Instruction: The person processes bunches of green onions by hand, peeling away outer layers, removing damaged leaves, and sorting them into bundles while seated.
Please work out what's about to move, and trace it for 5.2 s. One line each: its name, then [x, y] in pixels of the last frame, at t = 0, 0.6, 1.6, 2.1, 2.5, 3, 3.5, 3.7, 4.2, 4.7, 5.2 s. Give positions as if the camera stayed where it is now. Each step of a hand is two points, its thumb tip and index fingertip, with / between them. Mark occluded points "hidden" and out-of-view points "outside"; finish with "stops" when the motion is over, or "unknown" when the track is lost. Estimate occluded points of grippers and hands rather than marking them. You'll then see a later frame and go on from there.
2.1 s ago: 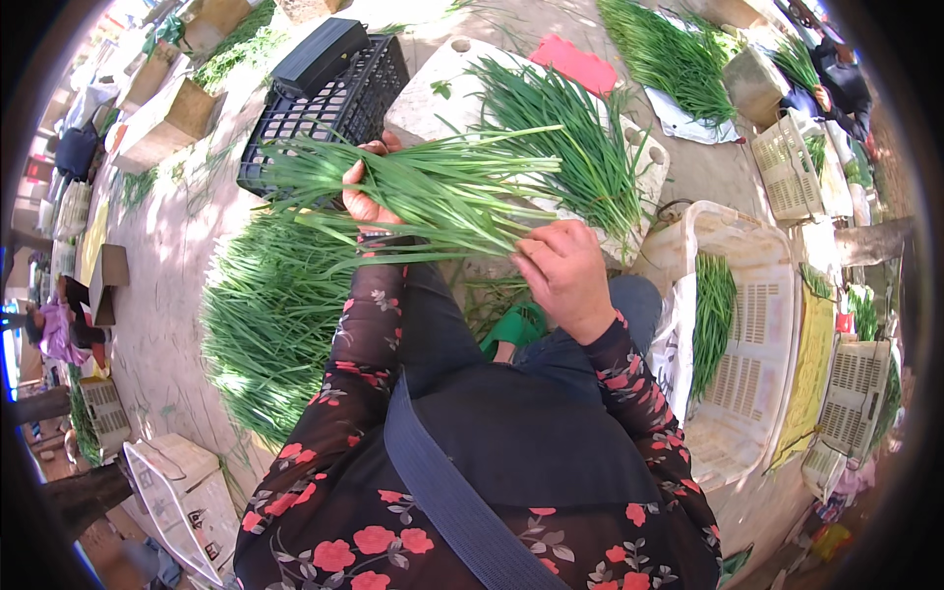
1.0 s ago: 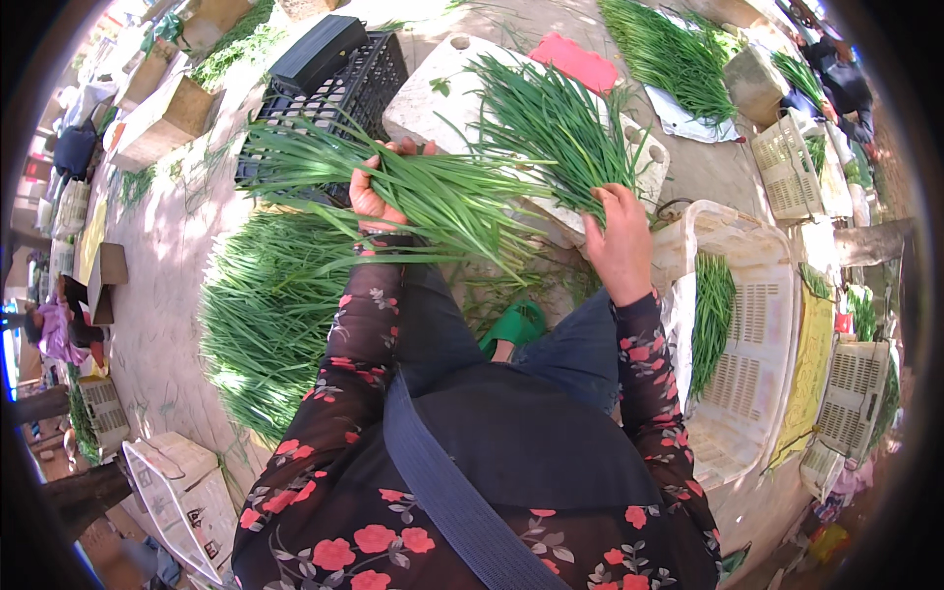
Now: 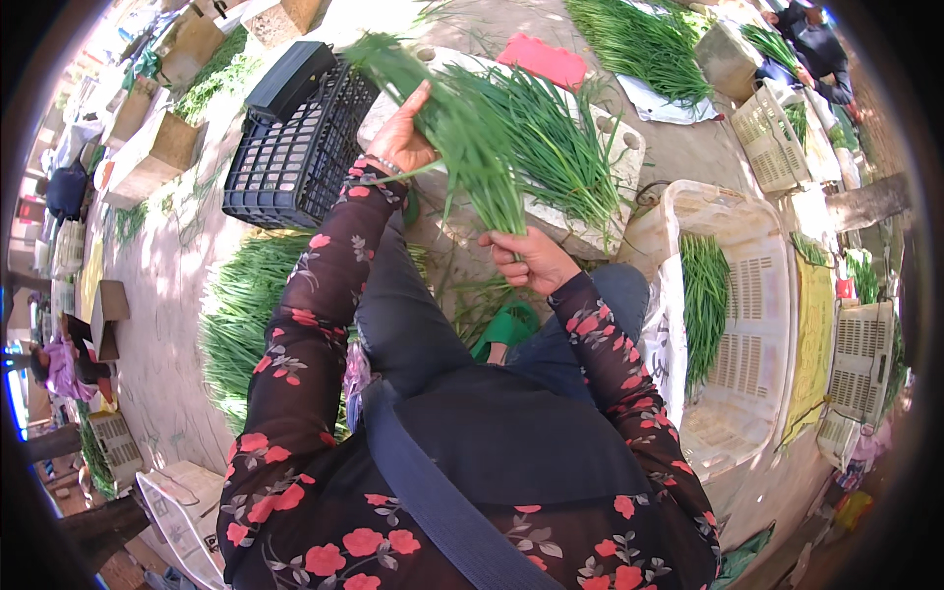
bunch of green onions: [460, 133] [507, 171] [514, 184] [520, 170] [515, 179] [518, 186] [513, 185] [518, 191] [517, 192] [512, 192] [509, 193]
left hand: [425, 83]/[445, 95] [501, 213]/[533, 218] [504, 263]/[523, 234] [532, 227]/[538, 199] [526, 240]/[523, 228] [529, 246]/[526, 236] [526, 246]/[526, 228] [526, 251]/[526, 235] [525, 259]/[527, 233] stops
right hand: [495, 235]/[485, 243] [501, 263]/[491, 269] [519, 222]/[505, 202] [533, 213]/[529, 198] [623, 146]/[620, 149] [566, 153]/[565, 132] [650, 137]/[642, 138] [620, 143]/[612, 135] [564, 174]/[572, 158] [627, 163]/[625, 152] [643, 151]/[639, 162]

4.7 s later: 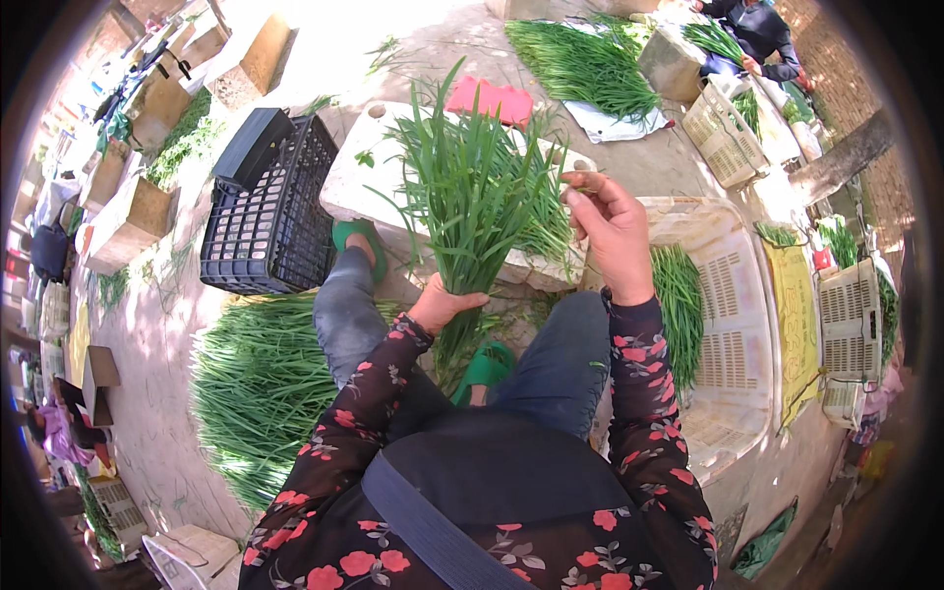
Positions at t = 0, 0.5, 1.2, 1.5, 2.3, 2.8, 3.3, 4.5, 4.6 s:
right hand: [567, 199]/[564, 189] [581, 185]/[579, 196] [527, 167]/[530, 165] [563, 136]/[556, 140] [548, 232]/[543, 232] [515, 188]/[517, 182] [489, 198]/[487, 175] [582, 162]/[586, 147] [559, 179]/[563, 154]

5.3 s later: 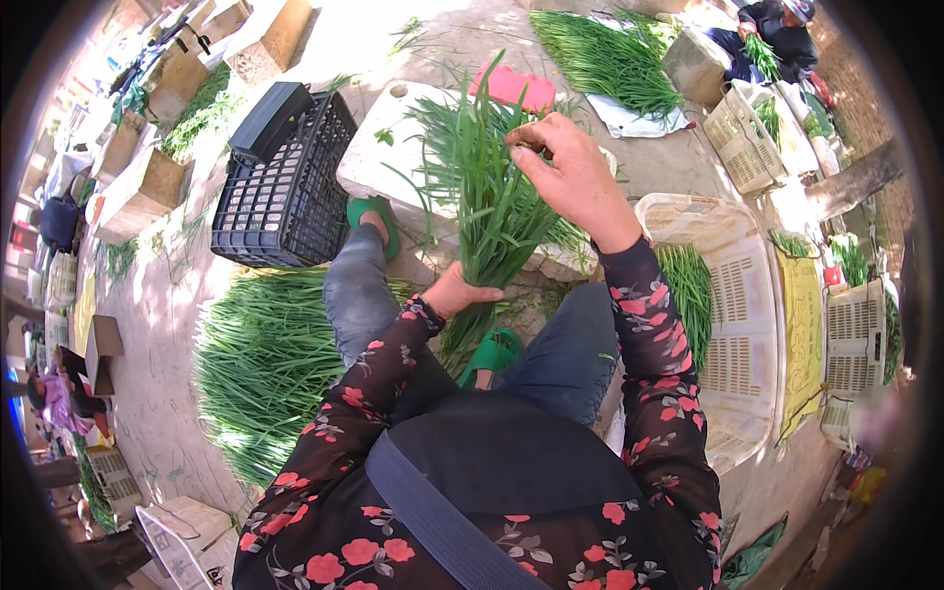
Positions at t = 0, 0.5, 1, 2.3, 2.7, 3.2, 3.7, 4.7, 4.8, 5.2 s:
bunch of green onions: [493, 230] [496, 232] [448, 224] [472, 228] [455, 228] [454, 230] [461, 223] [462, 221] [462, 220] [464, 227]
left hand: [497, 297]/[505, 263] [499, 298]/[503, 271] [470, 281]/[478, 261] [487, 290]/[493, 265] [473, 287]/[481, 269] [471, 290]/[477, 290] [490, 270]/[490, 241] [485, 271]/[484, 245] [485, 272]/[484, 246] [490, 282]/[490, 254]
right hand: [521, 153]/[517, 142] [584, 139]/[570, 146] [543, 270]/[547, 266] [519, 185]/[521, 183] [573, 208]/[564, 216] [548, 187]/[544, 185] [471, 222]/[469, 206] [532, 220]/[524, 219] [527, 224]/[525, 221] [489, 202]/[492, 185]

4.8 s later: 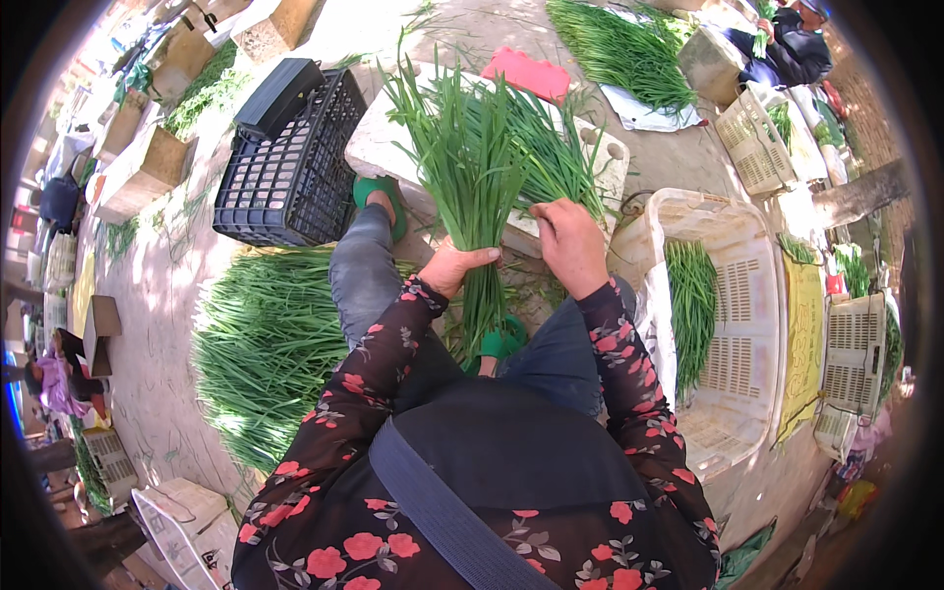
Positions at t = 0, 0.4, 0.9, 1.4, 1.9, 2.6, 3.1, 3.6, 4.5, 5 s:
bunch of green onions: [475, 204] [477, 211] [485, 212] [482, 213] [483, 213] [478, 212] [464, 203] [454, 207] [453, 208] [492, 187]
left hand: [496, 258]/[496, 231] [501, 269]/[502, 239] [507, 271]/[508, 238] [504, 271]/[506, 238] [504, 272]/[505, 238] [502, 268]/[502, 239] [490, 253]/[492, 236] [478, 263]/[486, 245] [478, 270]/[490, 253] [442, 174]/[478, 151]
right hand: [543, 211]/[540, 208] [506, 187]/[509, 170] [503, 177]/[500, 161] [498, 187]/[496, 171] [504, 188]/[503, 167] [504, 185]/[498, 182] [526, 257]/[529, 253] [516, 247]/[518, 267] [549, 211]/[546, 193] [670, 237]/[664, 235]

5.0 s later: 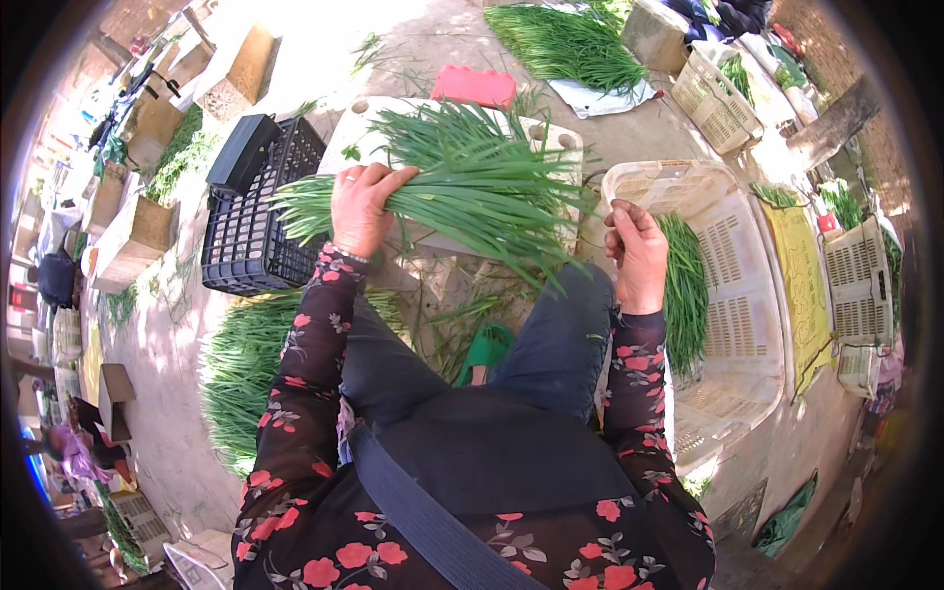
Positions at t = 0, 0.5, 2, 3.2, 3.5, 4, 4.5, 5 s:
bunch of green onions: [435, 199] [393, 231] [369, 161] [470, 214] [459, 219] [448, 226] [466, 227] [483, 247]
left hand: [387, 197]/[414, 169] [341, 233]/[360, 206] [408, 163]/[399, 150] [462, 235]/[496, 221] [470, 249]/[483, 225] [456, 281]/[475, 246] [482, 278]/[485, 260] [501, 295]/[503, 275]
right hand: [620, 208]/[614, 207] [571, 238]/[568, 231] [506, 261]/[516, 238] [491, 324]/[475, 324] [488, 313]/[471, 302] [454, 318]/[442, 293] [498, 297]/[498, 286] [493, 231]/[488, 215]

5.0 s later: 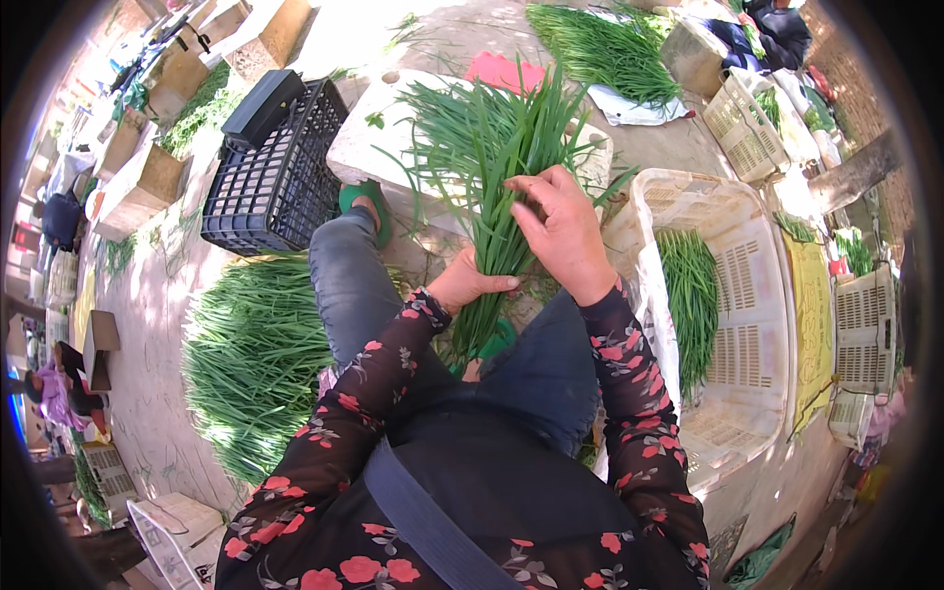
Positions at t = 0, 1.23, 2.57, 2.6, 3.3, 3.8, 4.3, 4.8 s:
bunch of green onions: [501, 229] [499, 202] [429, 179] [430, 177] [425, 181] [418, 180] [413, 189] [401, 197]
left hand: [515, 282]/[519, 262] [496, 269]/[503, 254] [380, 175]/[401, 142] [379, 176]/[402, 141] [379, 183]/[395, 144] [368, 177]/[387, 144] [364, 181]/[379, 152] [361, 188]/[381, 160]
right hand: [518, 206]/[515, 188] [663, 187]/[658, 178] [578, 246]/[581, 243] [564, 241]/[568, 236] [551, 258]/[552, 256] [526, 265]/[535, 258] [603, 258]/[601, 251] [563, 197]/[559, 196]

